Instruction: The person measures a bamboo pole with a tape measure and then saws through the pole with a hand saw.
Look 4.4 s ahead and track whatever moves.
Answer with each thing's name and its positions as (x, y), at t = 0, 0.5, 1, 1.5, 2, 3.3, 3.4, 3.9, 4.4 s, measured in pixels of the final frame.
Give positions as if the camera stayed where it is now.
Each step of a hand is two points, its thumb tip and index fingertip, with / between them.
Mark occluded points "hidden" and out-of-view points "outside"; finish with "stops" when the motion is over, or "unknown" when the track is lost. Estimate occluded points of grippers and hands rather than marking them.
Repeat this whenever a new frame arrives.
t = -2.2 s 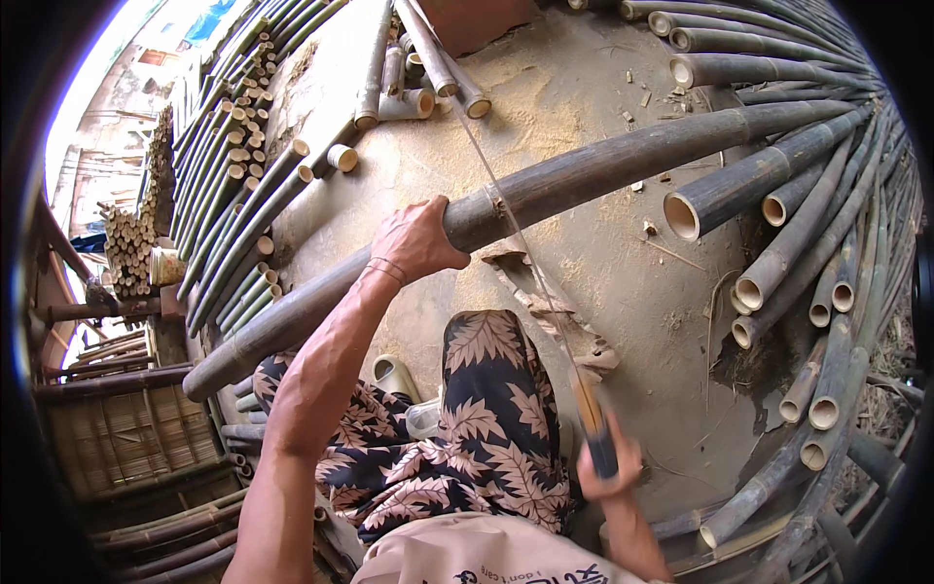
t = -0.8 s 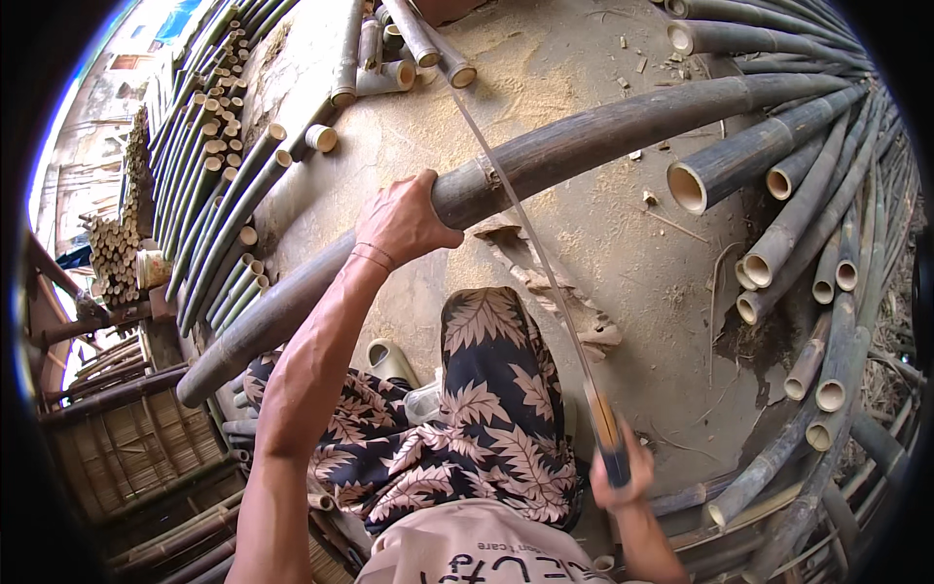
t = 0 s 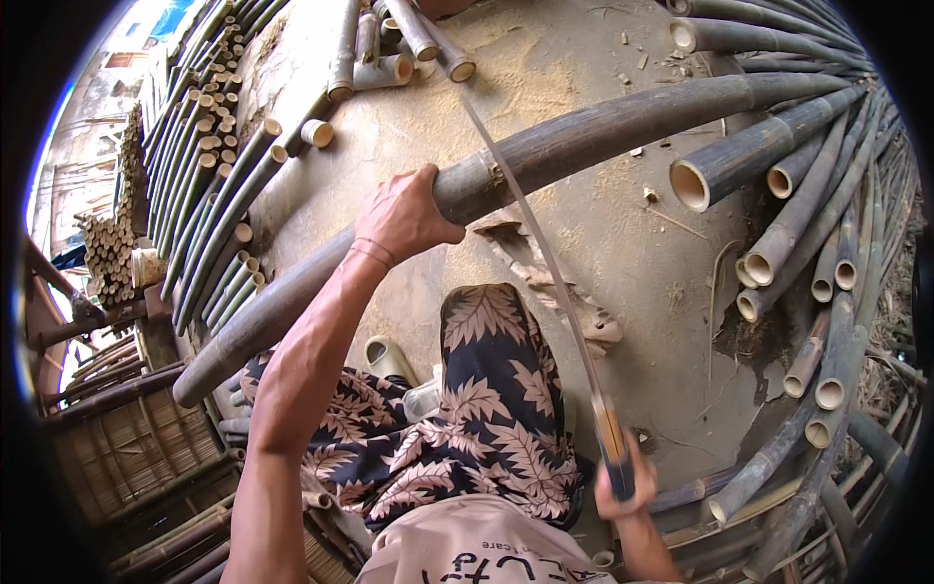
hand saw: (572, 324) (535, 223) (527, 164) (531, 170) (553, 277) (550, 266) (579, 315) (556, 269) (545, 206)
long dark bamboo pole: (628, 124) (647, 124) (658, 139) (654, 117) (631, 116) (621, 114) (619, 107) (620, 93) (647, 95)
left hand: (452, 236)/(429, 198) (462, 231)/(436, 193) (471, 225)/(448, 188) (465, 224)/(443, 184) (452, 225)/(433, 183) (453, 217)/(438, 165) (453, 212)/(437, 162) (450, 207)/(435, 156) (461, 200)/(449, 145)
right hand: (601, 454)/(617, 420) (586, 371)/(605, 325) (568, 319)/(586, 267) (578, 343)/(596, 294) (588, 398)/(608, 358) (592, 379)/(608, 340) (605, 412)/(620, 374) (600, 398)/(618, 355) (604, 359)/(619, 314)

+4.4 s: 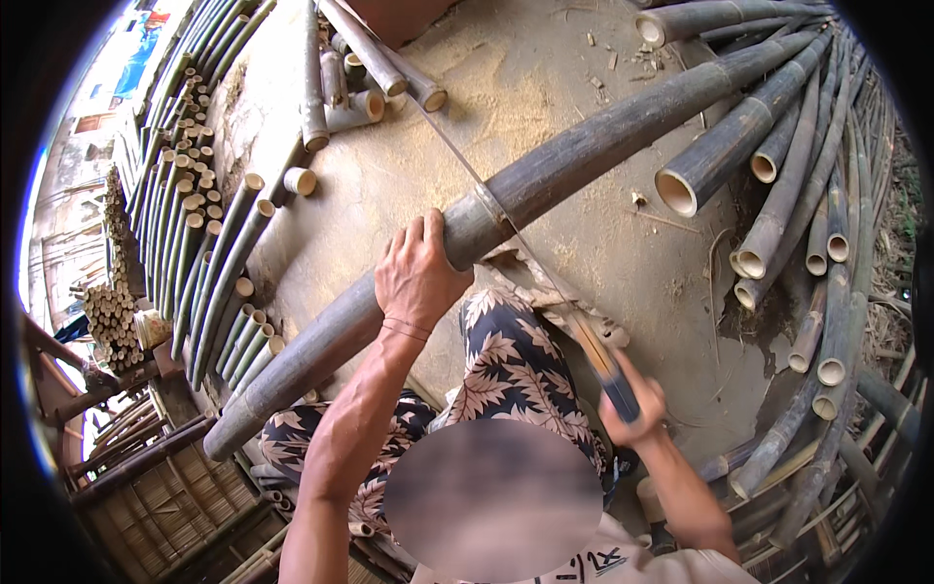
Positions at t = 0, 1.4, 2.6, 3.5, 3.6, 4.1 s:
hand saw: (537, 266) (511, 200) (599, 358) (595, 351) (565, 277) (519, 375)
long dark bamboo pole: (620, 128) (700, 129) (645, 135) (610, 153) (658, 165) (149, 450)
short dark bamboo section: hidden hidden hidden (396, 311) (407, 313) (291, 403)
left hand: (457, 268)/(434, 218) (465, 270)/(445, 220) (460, 281)/(443, 210) (460, 284)/(449, 216) (470, 286)/(457, 217) (357, 399)/(355, 346)
right hand: (609, 396)/(617, 356) (588, 340)/(599, 290) (639, 448)/(652, 411) (642, 443)/(653, 404) (629, 393)/(637, 354) (571, 487)/(579, 454)

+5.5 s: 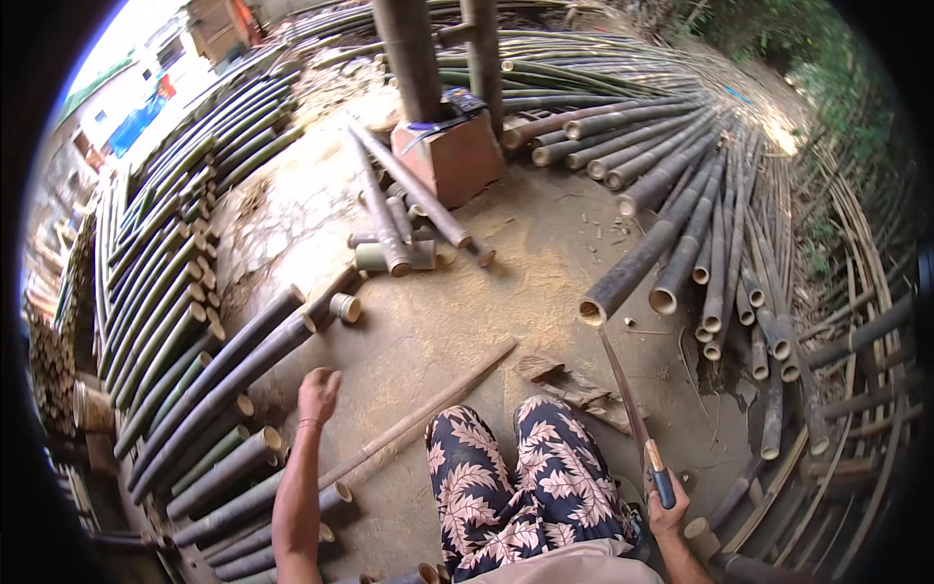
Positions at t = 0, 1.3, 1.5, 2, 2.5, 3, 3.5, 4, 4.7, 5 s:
hand saw: (633, 416) (706, 418) (710, 422) (721, 438) (684, 440) (677, 425) (670, 410) (670, 410) (670, 410) (675, 419)
long dark bamboo pole: (642, 255) (656, 347) (705, 352) (700, 343) (611, 440) (428, 520) (518, 425) (570, 375) (572, 365) (567, 367)
left hand: (350, 374)/(338, 372) (382, 567)/(365, 501) (573, 442)/(535, 366) (622, 377)/(618, 329) (484, 482)/(484, 442) (475, 484)/(461, 465) (468, 476)/(458, 448) (480, 469)/(467, 438) (467, 475)/(434, 451) (538, 414)/(512, 390)
right hand: (655, 493)/(665, 470) (693, 481)/(710, 462) (697, 488)/(714, 469) (705, 499)/(724, 480) (663, 512)/(674, 483) (635, 482)/(646, 459) (603, 438)/(618, 398) (598, 413)/(618, 384) (645, 438)/(663, 416) (649, 473)/(669, 445)

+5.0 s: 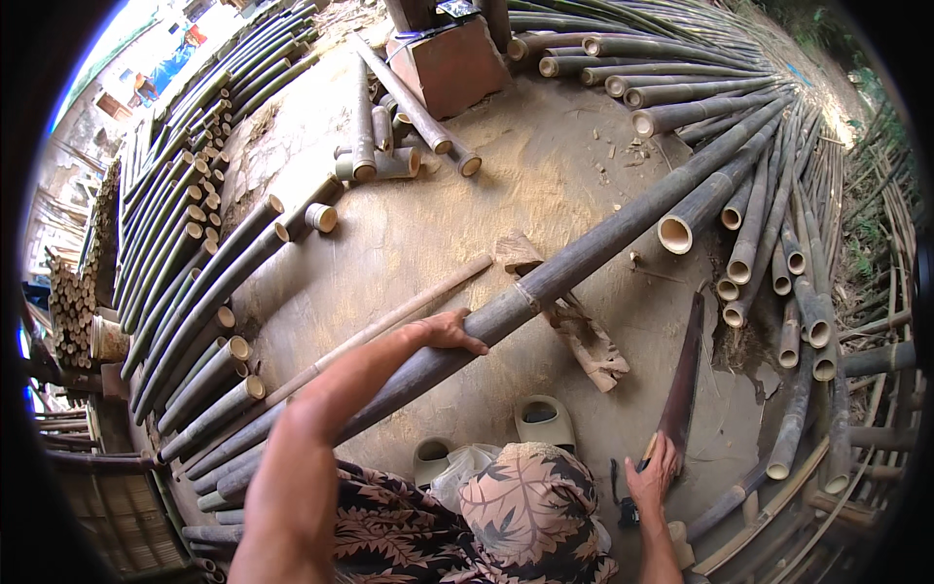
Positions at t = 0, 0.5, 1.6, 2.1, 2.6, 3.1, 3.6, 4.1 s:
hand saw: (679, 397) (679, 392) (688, 427) (592, 369) (644, 351) (655, 405) (647, 433) (604, 498)
long dark bamboo pole: (525, 296) (503, 316) (512, 322) (508, 319) (499, 310) (499, 310) (492, 328) (487, 327)
long thin wooden stick: (365, 336) (365, 336) (365, 336) (365, 336) (348, 349) (302, 386) (280, 407) (280, 407)
left hand: (481, 354)/(463, 320) (462, 352)/(451, 328) (488, 367)/(469, 332) (492, 353)/(466, 324) (401, 314)/(400, 313) (427, 334)/(403, 320) (396, 417)/(377, 391) (384, 403)/(378, 388)
right hand: (628, 463)/(662, 432) (582, 394)/(611, 350) (650, 511)/(673, 482) (650, 495)/(667, 455) (667, 463)/(686, 432) (647, 493)/(672, 468) (621, 511)/(639, 484) (595, 572)/(614, 535)

